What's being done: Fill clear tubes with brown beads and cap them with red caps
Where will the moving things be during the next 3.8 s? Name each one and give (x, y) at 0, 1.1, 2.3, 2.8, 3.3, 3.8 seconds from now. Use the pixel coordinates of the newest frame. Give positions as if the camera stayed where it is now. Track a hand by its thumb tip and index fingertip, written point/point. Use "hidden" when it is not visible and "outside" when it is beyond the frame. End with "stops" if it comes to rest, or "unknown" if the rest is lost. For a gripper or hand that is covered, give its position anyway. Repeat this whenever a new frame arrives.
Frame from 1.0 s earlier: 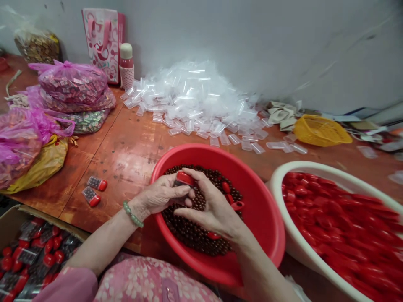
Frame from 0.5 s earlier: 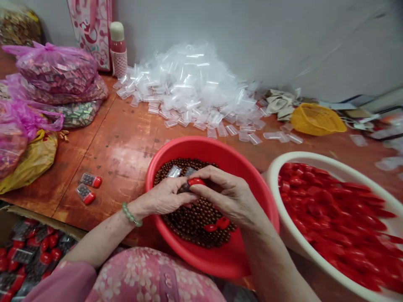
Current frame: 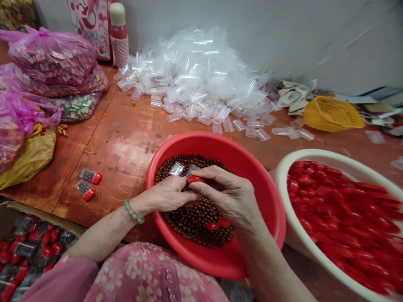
clear plastic tube: (186, 186) (186, 185) (186, 187) (187, 190) (188, 190) (182, 178)
red cap: (195, 180) (191, 180) (188, 180) (188, 183) (188, 185) (186, 173)
left hand: (205, 198)/(200, 200) (203, 201)/(193, 201) (202, 209)/(200, 201) (200, 210)/(194, 206) (195, 209)/(196, 204) (213, 196)/(197, 194)
right hand: (193, 183)/(191, 176) (194, 182)/(187, 180) (190, 183)/(188, 182) (190, 188)/(188, 189) (191, 188)/(187, 187) (171, 195)/(188, 162)

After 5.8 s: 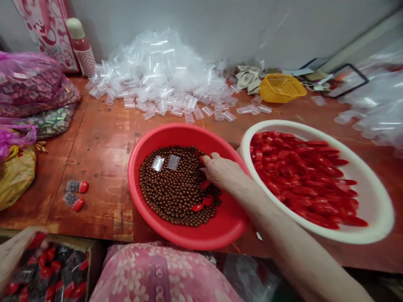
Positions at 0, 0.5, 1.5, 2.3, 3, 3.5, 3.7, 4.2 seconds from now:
clear plastic tube: (173, 162) (174, 160) (173, 184) (173, 191) (172, 181) (169, 178) (168, 177) (163, 173)
right hand: (202, 167)/(203, 165) (173, 165)/(173, 160) (173, 187)/(171, 185) (158, 192)/(166, 197) (176, 185)/(169, 181) (158, 192)/(145, 194) (156, 196)/(144, 192) (165, 183)/(153, 173)

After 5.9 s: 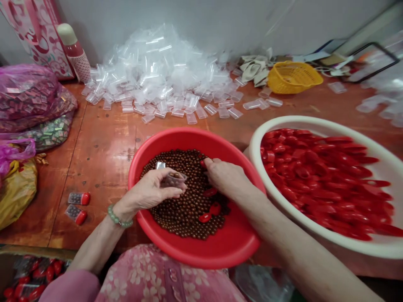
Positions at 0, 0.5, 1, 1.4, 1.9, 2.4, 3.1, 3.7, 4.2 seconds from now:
red cap: (204, 164) (207, 169) (204, 184) (194, 195) (183, 189) (183, 198) (185, 188) (211, 182) (204, 177)
left hand: (187, 193)/(185, 182) (187, 200)/(187, 180) (195, 195)/(184, 184) (196, 200)/(184, 187) (195, 202)/(182, 188) (188, 188)/(179, 186) (169, 178)/(178, 175) (180, 193)/(187, 184) (187, 193)/(193, 188)
right hand: (210, 169)/(206, 167) (201, 173)/(200, 158) (205, 180)/(207, 174) (198, 189)/(192, 169) (186, 195)/(176, 178) (185, 197)/(177, 190) (191, 193)/(186, 190) (212, 186)/(216, 181) (204, 182)/(211, 177)

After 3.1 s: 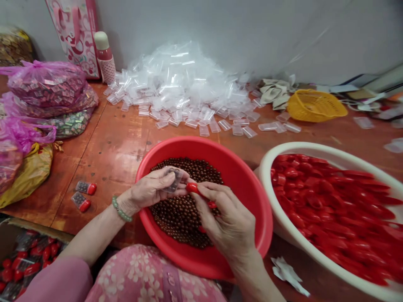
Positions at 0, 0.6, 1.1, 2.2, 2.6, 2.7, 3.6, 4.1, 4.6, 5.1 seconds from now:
clear plastic tube: (176, 179) (178, 183) (185, 182) (178, 182) (177, 186) (179, 184) (178, 182) (176, 178) (173, 176) (172, 173)
red cap: (193, 188) (219, 187) (212, 181) (201, 183) (192, 183) (198, 184) (189, 176) (198, 175) (181, 163) (178, 159)
left hand: (179, 176)/(187, 176) (186, 193)/(194, 186) (193, 194)/(199, 191) (188, 193)/(190, 188) (186, 195)/(189, 191) (186, 194)/(190, 191) (184, 193)/(187, 187) (183, 191)/(187, 184) (171, 186)/(181, 181) (171, 180)/(179, 179)
right hand: (197, 195)/(192, 191) (218, 192)/(223, 188) (211, 187)/(219, 182) (202, 190)/(203, 183) (196, 190)/(192, 185) (201, 191)/(197, 185) (192, 183)/(189, 178) (199, 180)/(199, 173) (183, 166)/(186, 163) (180, 160)/(183, 161)

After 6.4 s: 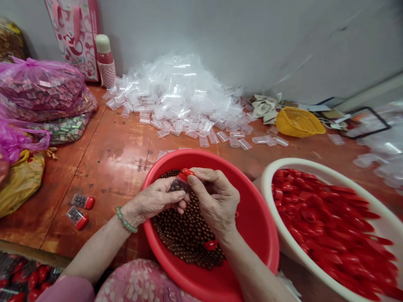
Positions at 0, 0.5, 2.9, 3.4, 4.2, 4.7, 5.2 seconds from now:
clear plastic tube: (173, 184) (173, 184) (173, 184) (172, 191) (169, 211) (182, 210) (206, 205)
left hand: (191, 195)/(188, 196) (190, 192)/(189, 198) (147, 158)/(148, 152) (166, 162)/(169, 159) (159, 169)/(171, 163) (171, 220)/(185, 207) (198, 212)/(204, 209)
right hand: (190, 178)/(192, 177) (172, 196)/(177, 170) (212, 212)/(211, 213) (169, 193)/(165, 186) (162, 208)/(166, 206) (171, 207)/(167, 206) (212, 193)/(208, 195)

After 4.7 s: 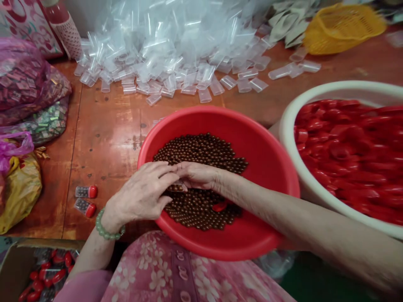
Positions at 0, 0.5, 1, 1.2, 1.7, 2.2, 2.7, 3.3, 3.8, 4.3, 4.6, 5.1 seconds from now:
clear plastic tube: (179, 184) (185, 173) (189, 174) (187, 176) (186, 178) (183, 175) (177, 170) (167, 161) (168, 163) (177, 169) (178, 172) (174, 178)
red cap: (213, 180) (213, 180) (217, 167) (232, 160) (208, 176) (214, 177) (203, 145) (196, 152) (193, 173) (190, 154) (183, 161) (180, 165)
left hand: (170, 195)/(183, 179) (196, 183)/(202, 177) (207, 188)/(203, 177) (205, 189)/(200, 184) (205, 195)/(199, 189) (201, 189)/(198, 184) (201, 179)/(189, 174) (192, 167)/(179, 159) (195, 173)/(180, 165) (204, 177)/(195, 170) (207, 181)/(196, 180) (170, 153)/(185, 181)
right hand: (171, 181)/(167, 181) (213, 156)/(209, 159) (212, 173)/(216, 178) (226, 164)/(208, 162) (196, 195)/(196, 181) (196, 193)/(215, 187) (199, 147)/(191, 148) (198, 159)/(184, 148) (193, 182)/(181, 171) (194, 159)/(194, 150) (186, 165)/(185, 160) (183, 172)/(180, 169)

